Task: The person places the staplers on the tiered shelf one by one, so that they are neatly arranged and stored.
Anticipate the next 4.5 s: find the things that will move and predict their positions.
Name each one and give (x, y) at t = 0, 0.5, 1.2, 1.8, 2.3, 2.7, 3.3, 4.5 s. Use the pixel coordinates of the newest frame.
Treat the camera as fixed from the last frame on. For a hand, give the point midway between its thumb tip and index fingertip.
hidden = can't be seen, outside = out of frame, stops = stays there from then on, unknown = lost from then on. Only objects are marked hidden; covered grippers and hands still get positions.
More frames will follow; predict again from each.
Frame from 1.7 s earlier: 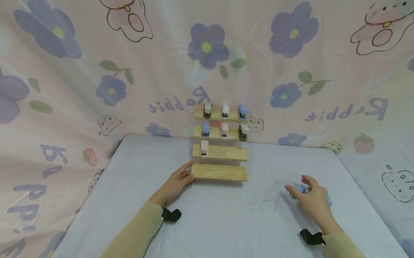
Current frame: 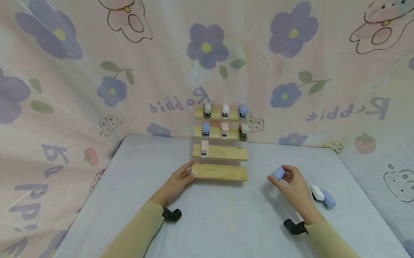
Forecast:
small blue stapler: (278, 174) (261, 166) (238, 156) (224, 151) stops
right hand: (279, 172) (261, 165) (238, 155) (225, 152) (223, 153) (223, 152) (223, 149) (253, 164)

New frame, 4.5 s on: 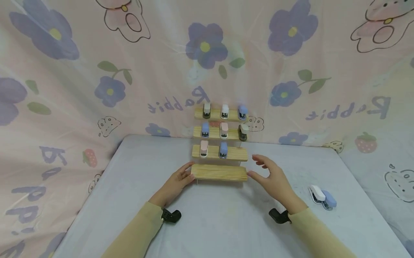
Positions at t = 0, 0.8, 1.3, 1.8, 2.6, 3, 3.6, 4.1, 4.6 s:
small white stapler: (317, 193) (317, 193) (317, 193) (317, 195) (317, 196) (311, 192) (309, 187) (298, 176) (282, 169)
right hand: (252, 165) (304, 185) (313, 192) (317, 194) (322, 197) (315, 192) (310, 187) (300, 175) (284, 169)

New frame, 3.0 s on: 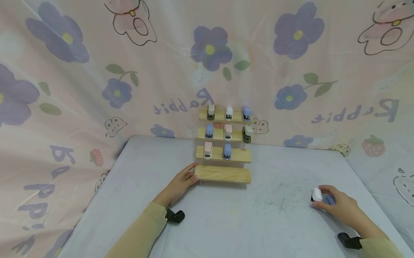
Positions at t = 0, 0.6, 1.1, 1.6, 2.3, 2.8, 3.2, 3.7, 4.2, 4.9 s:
small white stapler: (316, 195) (314, 190) (302, 178) (286, 172) (266, 164) (253, 158) (249, 155) stops
right hand: (320, 195) (315, 190) (305, 178) (288, 172) (267, 165) (255, 160) (250, 157) (249, 155) (248, 153) (260, 160)

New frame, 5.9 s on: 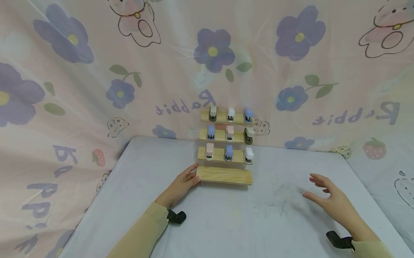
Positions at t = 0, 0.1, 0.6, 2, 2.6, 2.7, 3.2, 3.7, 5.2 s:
small blue stapler: (336, 206) (336, 206) (336, 206) (333, 205) (327, 201) (325, 198) (303, 186) (279, 182) (220, 175)
right hand: (310, 184) (315, 187) (332, 199) (339, 204) (332, 199) (328, 197) (306, 185) (281, 183) (219, 177)

